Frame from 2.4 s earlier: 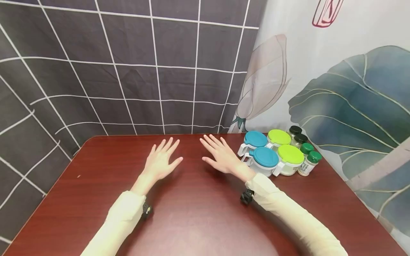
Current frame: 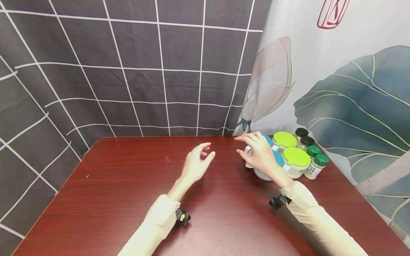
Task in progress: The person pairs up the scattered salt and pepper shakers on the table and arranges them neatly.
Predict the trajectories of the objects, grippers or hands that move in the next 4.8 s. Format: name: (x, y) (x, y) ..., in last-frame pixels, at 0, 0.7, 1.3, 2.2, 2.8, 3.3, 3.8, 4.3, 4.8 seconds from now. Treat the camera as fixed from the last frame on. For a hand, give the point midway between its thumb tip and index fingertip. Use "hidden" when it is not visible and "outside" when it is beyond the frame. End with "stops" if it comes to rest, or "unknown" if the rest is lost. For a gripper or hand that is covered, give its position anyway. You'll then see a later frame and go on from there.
left hand: (215, 149) (228, 151) (235, 153) (245, 155) (249, 153) (255, 154) (257, 153) stops
right hand: (240, 144) (253, 144) (262, 142) (277, 141) (285, 139) (290, 136) (295, 135) (301, 134) (306, 132)

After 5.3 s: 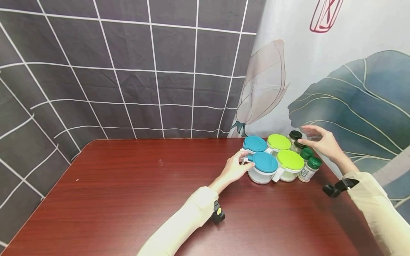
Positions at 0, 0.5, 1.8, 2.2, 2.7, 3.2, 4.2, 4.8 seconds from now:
black-capped glass shaker: (299, 147) (299, 147) (298, 146) (300, 146) (303, 147) (306, 147) (309, 149) (311, 149)
left hand: (255, 157) (256, 160) (252, 159) (251, 159) (250, 159) (250, 161) (248, 162) (247, 165)
right hand: (305, 134) (308, 136) (303, 141) (306, 141) (309, 142) (313, 143) (316, 146) (319, 147)

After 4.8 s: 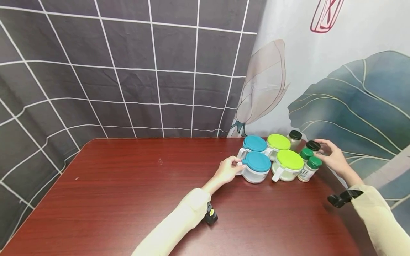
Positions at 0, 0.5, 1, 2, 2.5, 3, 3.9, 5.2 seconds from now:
blue-lidded white seasoning pot: (256, 167) (255, 167) (254, 168) (252, 166) (248, 165) (246, 166) (240, 165) (227, 162)
black-capped glass shaker: (311, 149) (311, 148) (312, 149) (316, 148) (317, 147) (320, 148) (323, 144) (320, 136)
left hand: (247, 165) (245, 165) (244, 167) (242, 165) (237, 165) (235, 165) (229, 164) (217, 162)
right hand: (318, 147) (318, 150) (319, 150) (324, 148) (325, 149) (329, 149) (332, 141) (329, 133)

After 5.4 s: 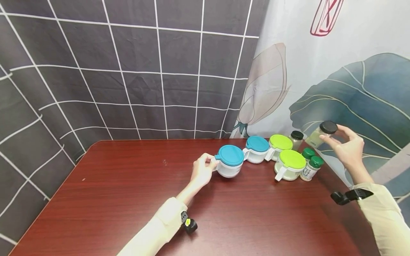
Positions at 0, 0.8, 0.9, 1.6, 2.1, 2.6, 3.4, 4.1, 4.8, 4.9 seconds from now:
blue-lidded white seasoning pot: (229, 161) (222, 160) (222, 160) (216, 159) (212, 158) (206, 158) (199, 157) (193, 156) (189, 156) (189, 156)
black-capped glass shaker: (321, 135) (309, 133) (307, 133) (298, 136) (290, 135) (282, 136) (272, 136) (262, 138) (256, 139) (255, 139)
left hand: (219, 161) (212, 160) (211, 160) (206, 159) (202, 160) (196, 159) (189, 159) (183, 159) (179, 159) (179, 159)
right hand: (330, 132) (318, 130) (316, 131) (307, 132) (297, 133) (290, 134) (279, 133) (269, 135) (262, 137) (261, 137)

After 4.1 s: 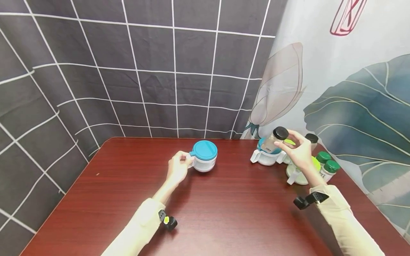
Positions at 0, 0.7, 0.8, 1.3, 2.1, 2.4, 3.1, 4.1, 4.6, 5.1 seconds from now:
blue-lidded white seasoning pot: (204, 156) (200, 155) (200, 155) (200, 154) (198, 152) (196, 152) (193, 150) (187, 148) (184, 146) (181, 147)
black-capped glass shaker: (275, 139) (269, 141) (268, 141) (263, 141) (252, 142) (247, 142) (236, 144) (221, 145) (214, 145) (210, 146)
left hand: (194, 158) (190, 158) (190, 158) (190, 157) (188, 155) (187, 155) (184, 153) (178, 151) (174, 150) (171, 150)
right hand: (282, 137) (275, 139) (274, 139) (270, 139) (259, 139) (254, 139) (242, 141) (226, 141) (218, 141) (213, 143)

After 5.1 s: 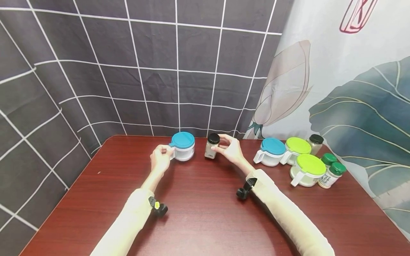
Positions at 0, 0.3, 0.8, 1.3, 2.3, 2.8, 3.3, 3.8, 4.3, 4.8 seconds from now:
blue-lidded white seasoning pot: (183, 146) (181, 147) (179, 147) (179, 148) (178, 149) (177, 147) (175, 146) (170, 146) stops
black-capped glass shaker: (212, 146) (209, 146) (204, 146) (201, 148) (198, 147) (194, 145) (191, 144) (187, 144) stops
left hand: (173, 149) (171, 150) (169, 151) (169, 152) (167, 152) (166, 151) (163, 149) (159, 148) stops
right hand: (216, 142) (212, 143) (208, 143) (205, 144) (200, 144) (197, 142) (194, 141) (190, 141) stops

